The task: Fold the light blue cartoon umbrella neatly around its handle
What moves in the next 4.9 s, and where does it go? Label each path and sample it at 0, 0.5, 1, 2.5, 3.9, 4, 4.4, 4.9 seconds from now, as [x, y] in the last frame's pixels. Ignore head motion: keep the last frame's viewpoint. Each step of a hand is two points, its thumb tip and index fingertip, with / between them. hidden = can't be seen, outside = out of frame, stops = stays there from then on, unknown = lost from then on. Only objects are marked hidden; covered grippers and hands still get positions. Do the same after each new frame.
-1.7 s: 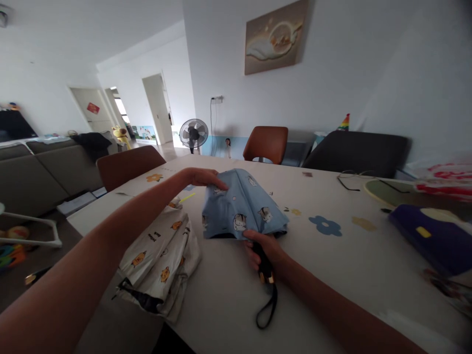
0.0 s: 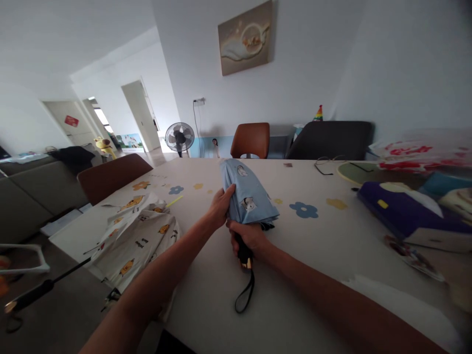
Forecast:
light blue cartoon umbrella: [246, 202] [241, 201] [238, 202] [241, 214] [228, 212] stops
left hand: [236, 184]/[240, 189] [237, 190]/[236, 190] [233, 187]/[242, 195] [262, 209]/[271, 208] [181, 212]/[183, 212] [181, 215]/[184, 214] [176, 226]/[182, 223] [174, 230]/[184, 226]
right hand: [228, 224]/[234, 234] [225, 222]/[224, 232] [220, 223]/[219, 231] [217, 236]/[222, 241] [223, 219]/[226, 234] unknown

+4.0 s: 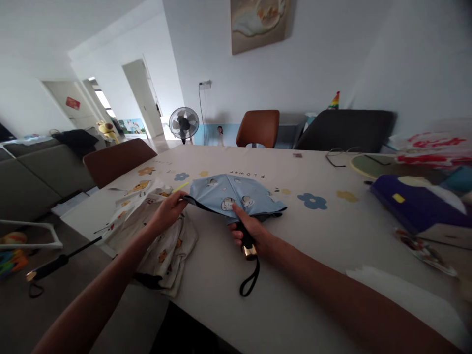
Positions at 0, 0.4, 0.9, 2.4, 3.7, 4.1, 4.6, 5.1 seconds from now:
light blue cartoon umbrella: [236, 201] [236, 201] [235, 201] [232, 203] [252, 193] [255, 188] [246, 192] [250, 191]
left hand: [188, 201]/[191, 200] [183, 212]/[190, 209] [181, 215]/[192, 212] [219, 175]/[214, 179] [232, 174]/[235, 167] [243, 164]/[236, 159] [235, 161]/[242, 166] [248, 172]/[251, 176]

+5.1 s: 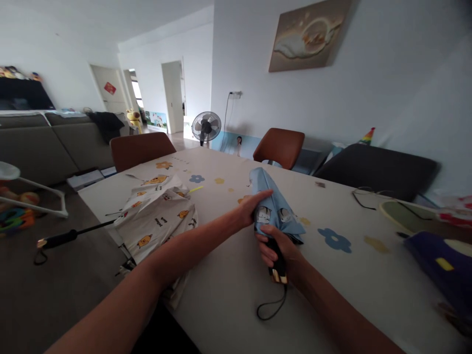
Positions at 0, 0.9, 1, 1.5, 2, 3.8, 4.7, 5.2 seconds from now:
light blue cartoon umbrella: [271, 213] [294, 200] [287, 198] [277, 200] [278, 199] [289, 205] [337, 183] [337, 186]
left hand: [273, 192]/[275, 197] [292, 204]/[289, 209] [293, 204]/[288, 213] [285, 204]/[276, 211] [288, 203]/[278, 207] [268, 194]/[281, 210] outside outside
right hand: [261, 226]/[265, 241] [273, 213]/[278, 229] [270, 214]/[276, 231] [264, 217]/[264, 230] [267, 214]/[267, 224] [267, 218]/[271, 227] [316, 191]/[323, 201] [312, 199]/[317, 210]

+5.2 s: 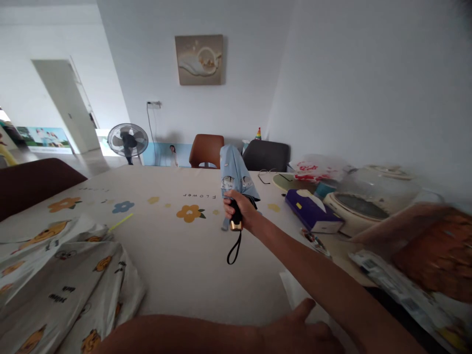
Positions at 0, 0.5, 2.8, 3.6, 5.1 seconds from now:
light blue cartoon umbrella: [236, 179] [228, 171] [249, 210] [242, 210] [228, 207]
white paper sheet: [317, 311] [304, 298] [326, 307] stops
left hand: outside outside/[329, 350] [272, 212]/[273, 214] [205, 178]/[209, 181] [190, 198]/[201, 199]
right hand: [225, 194]/[230, 202] [218, 186]/[225, 192] [227, 225]/[232, 232] [228, 218]/[231, 230] [223, 226]/[226, 238]

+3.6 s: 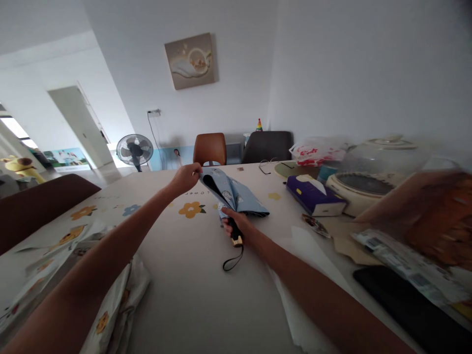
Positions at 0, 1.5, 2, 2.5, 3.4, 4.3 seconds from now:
light blue cartoon umbrella: [235, 200] [222, 199] [232, 200] [233, 202] [233, 199] [230, 198]
left hand: [196, 174]/[201, 176] [186, 194]/[196, 194] [228, 180]/[221, 167] [231, 193]/[217, 188] [227, 190]/[226, 195] unknown
right hand: [222, 209]/[226, 220] [219, 217]/[222, 228] [219, 218]/[223, 228] [217, 218]/[221, 226] [217, 222]/[219, 227] [214, 229]/[218, 230]

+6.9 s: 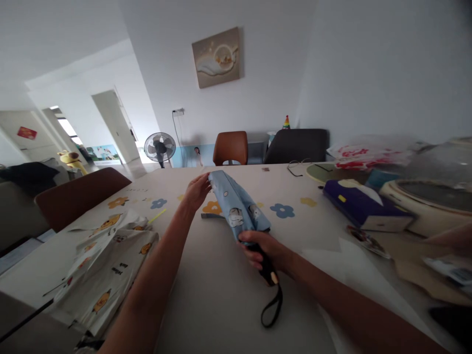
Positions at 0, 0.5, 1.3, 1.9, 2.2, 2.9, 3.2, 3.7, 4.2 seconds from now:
light blue cartoon umbrella: [237, 209] [243, 219] [250, 218] [253, 215] [250, 215] [244, 214] stops
left hand: [210, 175]/[212, 175] [220, 185]/[219, 185] [284, 223]/[294, 223] [248, 180]/[255, 179] [211, 194]/[213, 192] [199, 218]/[201, 214] [199, 222]/[203, 220] [202, 198]/[201, 196] [214, 189]/[212, 188]
right hand: [239, 237]/[247, 247] [230, 242]/[237, 253] [234, 241]/[237, 246] [234, 234]/[237, 238] [233, 231]/[237, 237] [242, 215]/[240, 236] [236, 229]/[241, 240] stops

